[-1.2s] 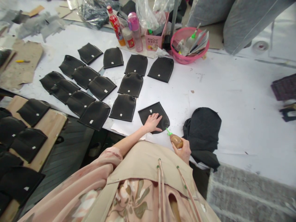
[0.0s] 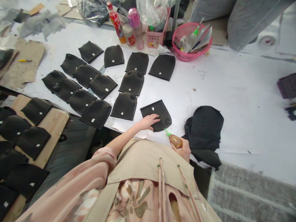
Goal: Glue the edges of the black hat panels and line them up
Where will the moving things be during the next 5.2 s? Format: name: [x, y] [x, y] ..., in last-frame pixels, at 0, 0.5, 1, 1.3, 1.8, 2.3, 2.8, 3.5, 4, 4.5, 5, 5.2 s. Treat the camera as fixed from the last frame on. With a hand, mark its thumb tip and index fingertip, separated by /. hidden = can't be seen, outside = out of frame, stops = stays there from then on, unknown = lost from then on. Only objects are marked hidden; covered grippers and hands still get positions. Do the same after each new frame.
left hand: [153, 130]/[161, 120] [157, 130]/[162, 119] [158, 129]/[163, 118] [158, 129]/[163, 117] [159, 129]/[163, 117] [158, 129]/[163, 118] [158, 128]/[163, 118] [158, 128]/[163, 118] [158, 127]/[163, 118] [162, 127]/[163, 117] [166, 126]/[164, 118] [166, 126]/[164, 118]
right hand: [172, 143]/[178, 138] [172, 143]/[178, 138] [170, 144]/[176, 139] [170, 144]/[175, 138] [170, 143]/[176, 137] [170, 144]/[175, 139] [170, 144]/[174, 139] [169, 144]/[174, 139] [174, 142]/[180, 138] [183, 141]/[183, 140] [176, 146]/[184, 142] [175, 145]/[182, 141]

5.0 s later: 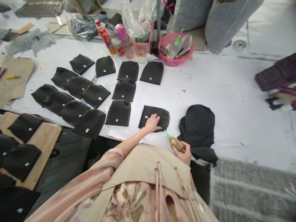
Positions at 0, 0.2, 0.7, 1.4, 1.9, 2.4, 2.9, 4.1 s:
glue squeeze bottle with green nozzle: [176, 144] [175, 143] [174, 143] [176, 143] [173, 142] [169, 144] [165, 144] [153, 142]
left hand: [161, 128]/[159, 120] [162, 128]/[159, 120] [162, 128]/[159, 120] [162, 128]/[159, 120] [161, 128]/[159, 120] [159, 128]/[159, 120] [147, 123]/[147, 120] [144, 124]/[142, 124]
right hand: [173, 147]/[180, 142] [172, 146]/[178, 141] [172, 145]/[178, 140] [172, 144]/[180, 140] [170, 144]/[177, 140] [166, 145]/[172, 141] [162, 146]/[168, 142] [151, 145]/[155, 139]

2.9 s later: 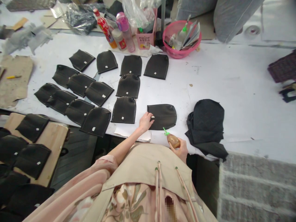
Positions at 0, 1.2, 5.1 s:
glue squeeze bottle with green nozzle: [173, 141] [160, 139] [193, 126]
black hat panel with white sticker: [162, 117] [162, 116] [152, 92]
left hand: [153, 120]/[153, 116] [149, 121]/[147, 121] [153, 98]/[151, 98]
right hand: [170, 143]/[176, 138] [158, 142]/[163, 136] [197, 126]/[193, 126]

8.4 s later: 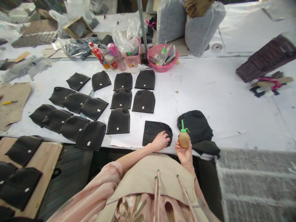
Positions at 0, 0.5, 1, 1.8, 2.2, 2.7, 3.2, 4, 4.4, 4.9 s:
glue squeeze bottle with green nozzle: [184, 139] [178, 134] [180, 138] [184, 141] [186, 143] [186, 143] [189, 144] [175, 139] [159, 126] [158, 126]
black hat panel with white sticker: [157, 134] [162, 139] [153, 136] [159, 135] [161, 134] [161, 136] [165, 140] [150, 130] stops
left hand: [168, 143]/[168, 142] [155, 135]/[154, 136] [131, 132]/[130, 134] [159, 140]/[159, 137] [158, 135]/[157, 134] [157, 133]/[157, 135] [164, 137]/[166, 135] [151, 130]/[151, 129] [153, 146]/[154, 151] [155, 145]/[153, 145]
right hand: [188, 140]/[183, 139] [183, 136]/[180, 134] [184, 138]/[182, 137] [188, 142]/[186, 141] [191, 144]/[189, 143] [191, 144]/[189, 143] [194, 145]/[189, 142] [178, 139]/[177, 137] [161, 127]/[161, 125] [161, 125]/[159, 123]

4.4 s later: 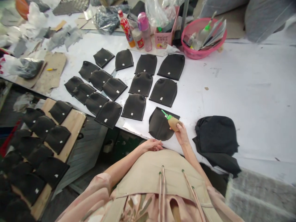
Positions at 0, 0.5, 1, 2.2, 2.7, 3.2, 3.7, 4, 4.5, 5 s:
glue squeeze bottle with green nozzle: [174, 123] [173, 123] [179, 125] [185, 131] [186, 130] [184, 131] [185, 130] [185, 129] [185, 129] [183, 133]
left hand: [162, 141]/[162, 145] [164, 141]/[163, 139] [156, 139]/[157, 139] [172, 124]/[175, 118] stops
right hand: [177, 125]/[176, 122] [177, 123]/[174, 120] [183, 125]/[181, 122] [182, 132]/[191, 132] [182, 130]/[191, 130] [181, 131]/[188, 130] [182, 131]/[188, 128] [182, 129]/[189, 127] [182, 129]/[189, 127] [180, 134]/[188, 131]

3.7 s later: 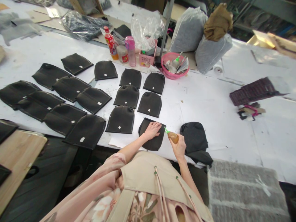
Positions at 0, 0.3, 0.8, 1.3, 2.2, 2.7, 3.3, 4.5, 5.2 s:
glue squeeze bottle with green nozzle: [173, 137] [173, 135] [173, 135] [172, 140] [172, 148] [171, 152] [171, 154] [169, 160] [168, 161]
left hand: [159, 133]/[162, 126] [159, 133]/[162, 126] [159, 133]/[162, 126] [159, 133]/[162, 126] [159, 133]/[162, 126] [159, 132]/[161, 126] [157, 147]/[158, 138] [156, 148]/[158, 138] [154, 147]/[158, 138]
right hand: [171, 137]/[175, 134] [171, 136]/[175, 133] [171, 136]/[176, 133] [170, 140]/[175, 137] [169, 149]/[175, 145] [168, 153]/[174, 149] [168, 155]/[174, 151] [166, 162]/[172, 157] [167, 164]/[171, 159]

